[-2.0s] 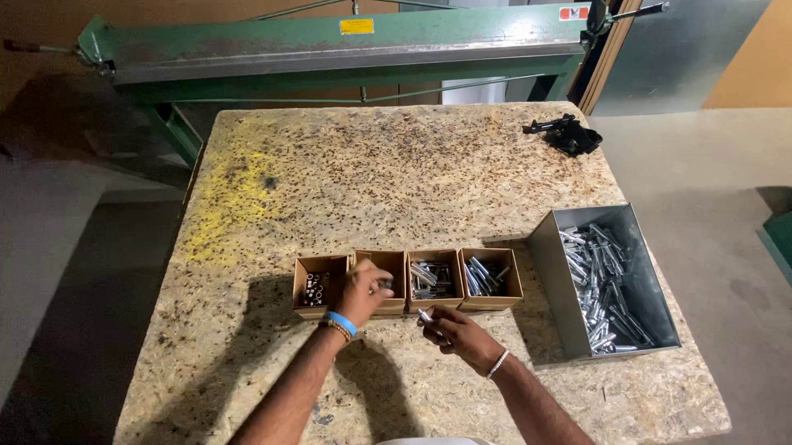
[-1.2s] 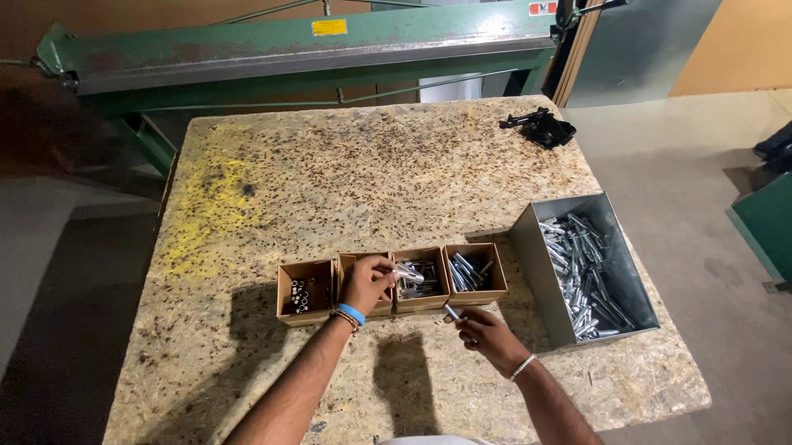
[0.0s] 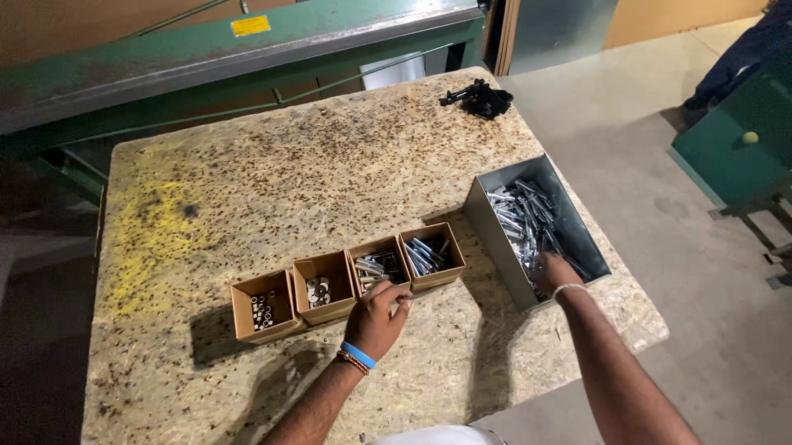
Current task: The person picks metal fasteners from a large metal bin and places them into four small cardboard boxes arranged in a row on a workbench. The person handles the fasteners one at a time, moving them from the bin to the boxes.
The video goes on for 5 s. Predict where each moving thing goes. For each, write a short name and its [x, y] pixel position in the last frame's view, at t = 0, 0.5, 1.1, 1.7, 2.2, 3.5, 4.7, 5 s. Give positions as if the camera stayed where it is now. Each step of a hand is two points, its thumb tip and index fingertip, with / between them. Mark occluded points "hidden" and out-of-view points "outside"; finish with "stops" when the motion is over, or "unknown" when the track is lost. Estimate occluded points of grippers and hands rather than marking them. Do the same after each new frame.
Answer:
silver anchor bolt: hidden hidden [540, 255] [380, 315] [363, 326] [355, 322] [379, 300] [389, 302]
left hand: [404, 303]/[410, 297] [395, 312]/[400, 307] [382, 315]/[387, 306] [367, 316]/[372, 304] [352, 326]/[350, 322] [340, 315]/[344, 324] [366, 295]/[364, 277] [376, 297]/[377, 294]
right hand: [534, 276]/[534, 262] [543, 273]/[538, 262] [543, 260]/[547, 269] [401, 320]/[393, 325] [367, 327]/[368, 337] [361, 326]/[362, 337] [387, 303]/[378, 305] [402, 308]/[396, 311]

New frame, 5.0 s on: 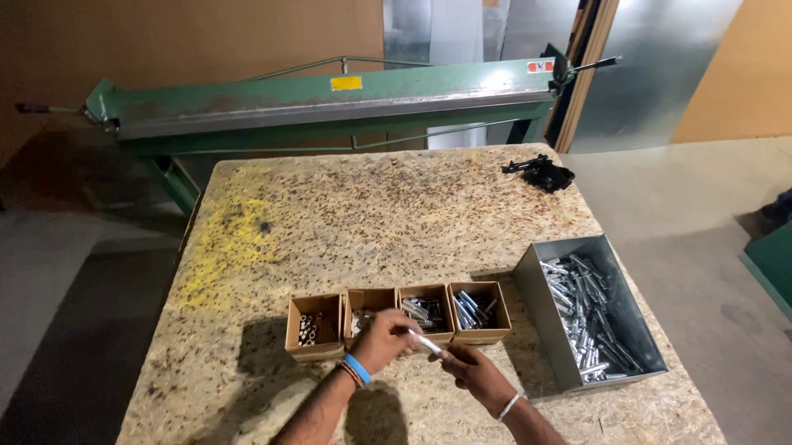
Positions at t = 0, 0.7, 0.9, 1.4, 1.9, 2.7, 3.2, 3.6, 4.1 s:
silver anchor bolt: hidden hidden hidden hidden hidden hidden [478, 344] [434, 368] [420, 366]
left hand: [419, 337]/[421, 334] [400, 327]/[408, 321] [391, 332]/[400, 327] [413, 355]/[421, 354] [419, 361]/[425, 360] [412, 359]/[418, 359] [439, 358]/[444, 338] [413, 370]/[426, 360] [418, 371]/[406, 369]
right hand: [440, 354]/[434, 356] [493, 311]/[487, 298] [558, 329]/[553, 309] [578, 353]/[578, 347] [587, 363]/[571, 344] [582, 342]/[579, 344] [491, 357]/[480, 339] [437, 369]/[430, 377] [423, 368]/[421, 375]

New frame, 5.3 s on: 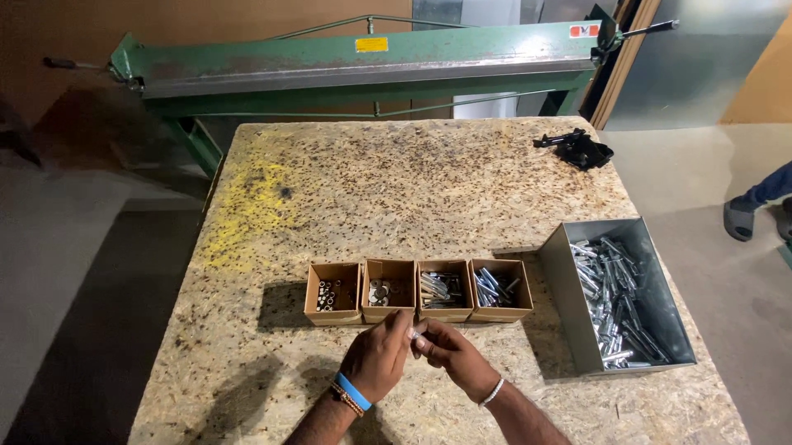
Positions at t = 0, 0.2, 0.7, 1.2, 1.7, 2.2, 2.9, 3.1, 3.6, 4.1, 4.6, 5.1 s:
silver anchor bolt: [415, 335] [412, 332] [400, 327] [407, 314] [412, 303] [425, 300] [454, 315] [467, 313] [469, 304] [503, 285] hidden hidden
left hand: [407, 333]/[413, 325] [408, 325]/[400, 331] [396, 308]/[382, 329] [377, 287]/[375, 297] [370, 285]/[366, 274] [399, 298]/[402, 284] [445, 311]/[448, 303] [458, 305]/[458, 300] [452, 302]/[451, 304] [435, 284]/[435, 276] [424, 295]/[426, 282] [441, 314]/[442, 307]
right hand: [414, 341]/[412, 342] [411, 333]/[415, 351] [400, 332]/[391, 321] [403, 325]/[404, 316] [411, 307]/[409, 305] [430, 311]/[425, 297] [459, 323]/[454, 320] [474, 324]/[469, 315] [488, 313]/[480, 304] [524, 299]/[522, 287] [607, 319]/[609, 311] [596, 340]/[600, 340]

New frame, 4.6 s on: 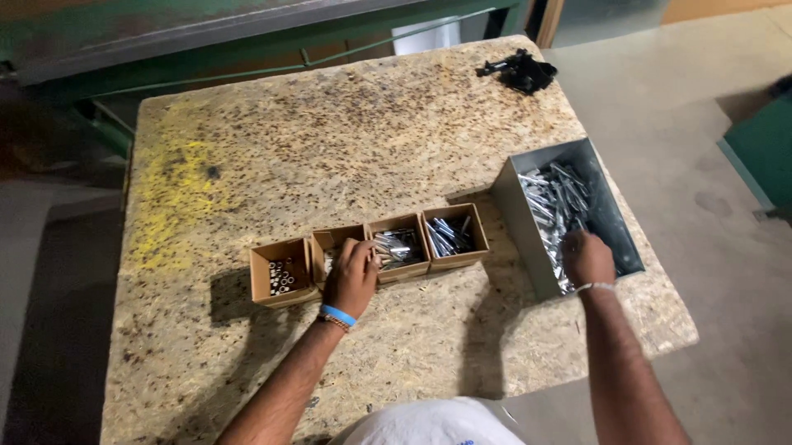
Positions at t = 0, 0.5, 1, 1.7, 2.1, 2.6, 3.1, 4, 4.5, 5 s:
silver anchor bolt: hidden hidden hidden [410, 315] [379, 328] [370, 315] [368, 316] [415, 240] [391, 272] [423, 273]
silver metal sleeve: hidden hidden hidden hidden hidden hidden hidden [414, 239] [389, 271] [420, 271]
left hand: [376, 258]/[376, 245] [396, 275]/[396, 268] [404, 283]/[403, 279] [395, 323]/[402, 301] [367, 326]/[354, 336] [361, 324]/[351, 325] [361, 315]/[353, 315] [277, 274]/[273, 269] [368, 286]/[366, 254] [372, 269]/[366, 243]
right hand: [562, 244]/[563, 237] [553, 265]/[557, 265] [558, 260]/[554, 257] [420, 313]/[417, 325] [382, 324]/[383, 336] [376, 315]/[378, 328] [373, 314]/[374, 324] [421, 249]/[412, 244] [400, 278]/[391, 262] [436, 282]/[428, 264]

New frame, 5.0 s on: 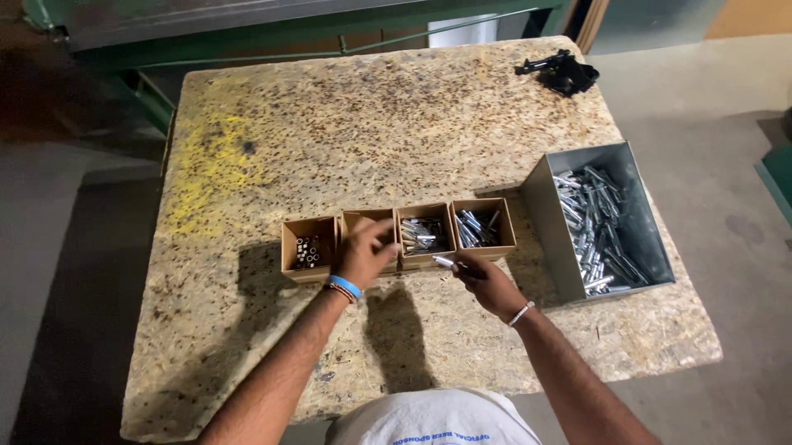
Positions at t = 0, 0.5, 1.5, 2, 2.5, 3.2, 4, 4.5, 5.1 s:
silver anchor bolt: [447, 263] [478, 260] hidden hidden hidden hidden hidden hidden hidden
silver anchor bolt: hidden hidden hidden hidden hidden [429, 259] [389, 280] [386, 279] [383, 278]
silver metal sleeve: [443, 261] [430, 239] hidden hidden hidden hidden hidden hidden hidden
left hand: [397, 254]/[393, 229] [421, 242]/[423, 233] [437, 266]/[447, 253] [441, 284]/[450, 273] [395, 258]/[399, 246] [370, 280]/[378, 259] [382, 293]/[374, 293] [377, 277]/[375, 281] [371, 262]/[366, 285]
right hand: [458, 273]/[452, 255] [489, 279]/[482, 263] [611, 266]/[611, 255] [584, 285]/[585, 278] [584, 281]/[580, 282] [430, 263]/[427, 252] [384, 280]/[385, 292] [383, 279]/[380, 284] [378, 282]/[377, 285]

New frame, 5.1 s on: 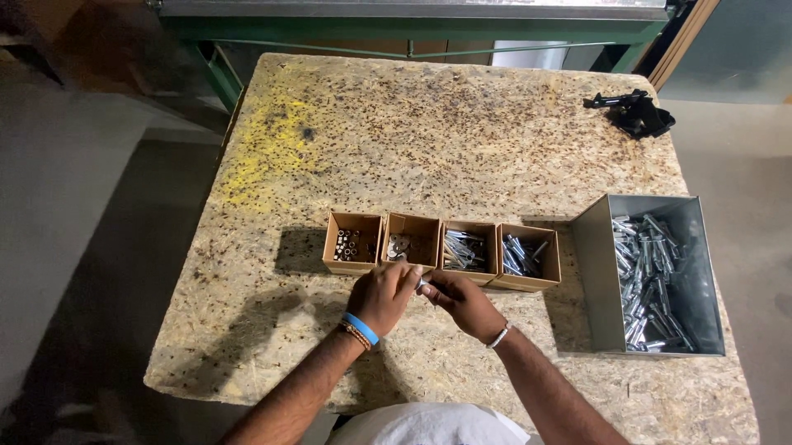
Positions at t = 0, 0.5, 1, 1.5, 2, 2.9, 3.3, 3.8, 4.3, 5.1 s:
silver anchor bolt: [423, 286] [427, 274] [446, 279] [479, 291] hidden hidden hidden hidden hidden hidden
silver anchor bolt: hidden hidden hidden hidden hidden hidden hidden hidden [611, 299] [435, 298]
left hand: [416, 268]/[406, 289] [377, 247]/[372, 257] [441, 271]/[443, 258] [469, 292]/[478, 278] [452, 257]/[456, 242] [467, 289]/[474, 278] [479, 311]/[486, 303] [458, 311]/[464, 301] [445, 311]/[452, 300] [421, 299]/[432, 287]
right hand: [418, 289]/[415, 291] [426, 279]/[422, 283] [445, 279]/[440, 281] [481, 292]/[473, 290] [529, 286]/[532, 270] [639, 318]/[642, 307] [619, 315]/[620, 309] [621, 307]/[630, 317] [639, 304]/[650, 309] [441, 304]/[440, 317]

